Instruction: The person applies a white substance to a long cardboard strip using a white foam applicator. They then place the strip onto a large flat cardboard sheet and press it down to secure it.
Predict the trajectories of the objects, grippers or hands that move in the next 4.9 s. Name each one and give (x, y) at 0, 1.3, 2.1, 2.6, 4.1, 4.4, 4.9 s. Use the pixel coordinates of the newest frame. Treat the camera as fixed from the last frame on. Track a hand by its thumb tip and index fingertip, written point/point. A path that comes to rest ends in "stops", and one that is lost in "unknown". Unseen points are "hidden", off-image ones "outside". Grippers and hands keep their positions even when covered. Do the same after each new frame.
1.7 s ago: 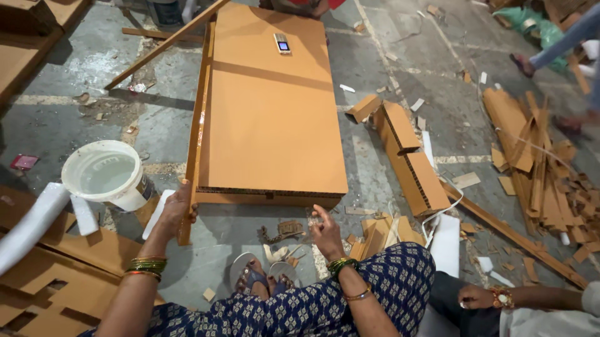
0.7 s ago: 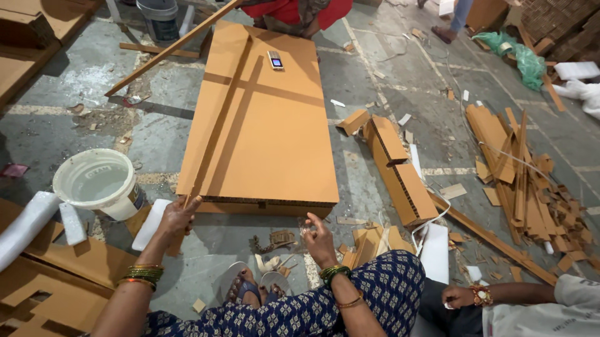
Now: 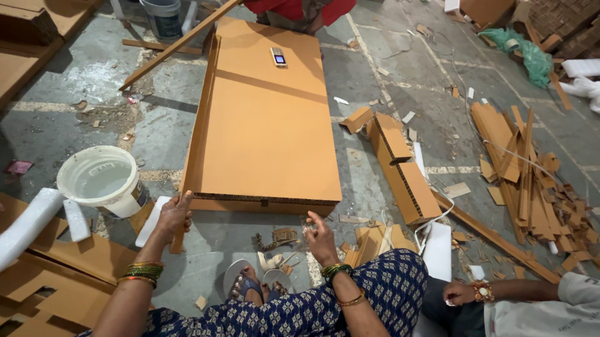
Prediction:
long cardboard edge strip: (200, 129) (202, 129) (198, 126) (197, 117) (199, 91) (198, 95) (196, 101)
left hand: (191, 193)/(193, 200) (177, 201)/(202, 216) (177, 200)/(182, 216) (179, 195)/(182, 209) (167, 140)/(195, 153) (166, 137)/(195, 149) (168, 142)/(194, 155)
right hand: (308, 231)/(310, 211) (309, 232)/(312, 213) (307, 234)/(311, 215) (308, 233)/(311, 213) (320, 170)/(328, 162) stops

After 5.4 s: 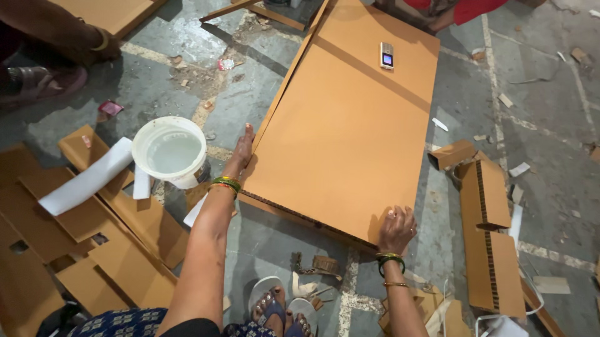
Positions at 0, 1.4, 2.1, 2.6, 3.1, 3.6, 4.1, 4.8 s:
left hand: (247, 126)/(253, 136) (263, 135)/(262, 136) (247, 146)/(249, 149) (247, 150)/(248, 148) (248, 150)/(248, 148) (253, 156)/(255, 149) (255, 150)/(265, 141) (273, 134)/(277, 129)

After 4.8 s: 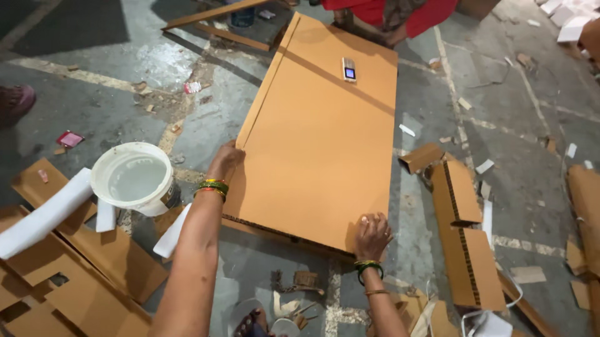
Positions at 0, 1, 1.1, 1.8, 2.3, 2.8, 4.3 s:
long cardboard edge strip: (256, 114) (252, 135) (253, 136) (250, 136) (255, 134) (256, 133) (249, 129)
large flat cardboard sheet: (319, 132) (318, 156) (318, 159) (320, 156) stops
left hand: (245, 151)/(249, 146) (239, 189)/(242, 176) (238, 187)/(241, 176) (241, 186)/(230, 165) (257, 201)/(240, 169) (270, 169)/(254, 142) (250, 127)/(243, 134)
right hand: (365, 218)/(369, 214) (365, 262)/(387, 249) (364, 263)/(386, 249) (361, 264)/(383, 251) (363, 260)/(383, 245) (364, 265)/(383, 250) (359, 263)/(376, 250)

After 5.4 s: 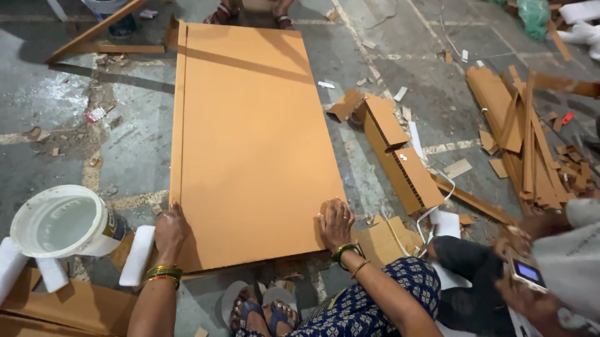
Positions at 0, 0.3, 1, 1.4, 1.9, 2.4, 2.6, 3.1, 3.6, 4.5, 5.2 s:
left hand: (176, 202)/(176, 221) (176, 199)/(177, 219) (176, 205)/(168, 211) (176, 204)/(167, 209) (176, 204)/(167, 210) (177, 206)/(169, 211) (176, 203)/(169, 210) (174, 203)/(173, 214) (173, 203)/(174, 215) (171, 205)/(170, 212) (173, 229)/(174, 235)

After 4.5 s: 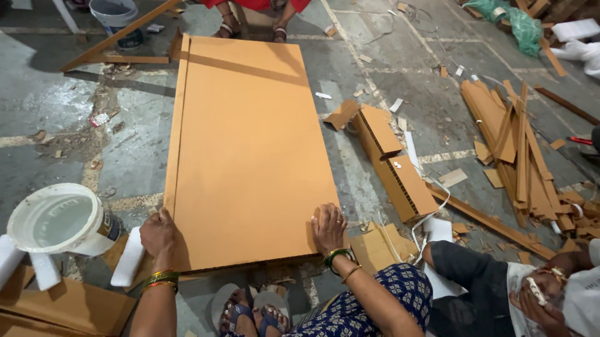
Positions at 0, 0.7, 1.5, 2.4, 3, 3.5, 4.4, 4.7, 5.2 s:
left hand: (163, 209)/(162, 216) (165, 233)/(166, 239) (167, 185)/(159, 192) (163, 145)/(168, 154) (167, 140)/(170, 147) (168, 119)/(170, 134) (205, 205)/(194, 196) (173, 243)/(159, 234) (167, 246)/(161, 240)
right hand: (314, 219)/(325, 205) (313, 220)/(326, 205) (310, 221)/(320, 205) (310, 223)/(320, 207) (310, 222)/(320, 205) (309, 223)/(319, 206) (341, 224)/(357, 210) (322, 221)/(336, 205) (327, 214)/(342, 199)

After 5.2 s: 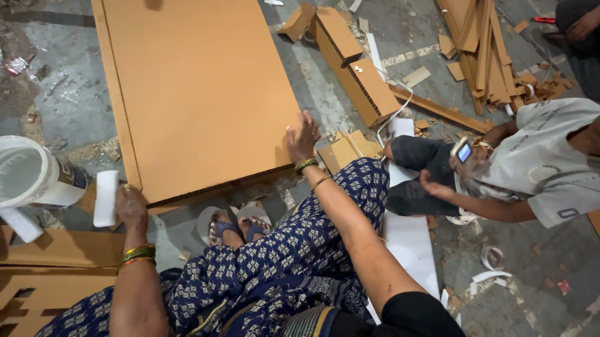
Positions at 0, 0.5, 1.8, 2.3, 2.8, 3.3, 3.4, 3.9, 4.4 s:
left hand: (130, 180)/(122, 175) (95, 179)/(106, 185) (112, 181)/(108, 181) (102, 182)/(111, 191) (105, 176)/(104, 177) (113, 155)/(120, 168) (111, 155)/(122, 170) (108, 146)/(115, 158) (100, 119)/(116, 141)
right hand: (288, 129)/(301, 112) (291, 126)/(305, 110) (291, 126)/(303, 110) (293, 125)/(305, 109) (317, 111)/(334, 106) (316, 117)/(331, 113) (314, 118)/(327, 114) (307, 119)/(317, 115) (302, 123)/(313, 117)

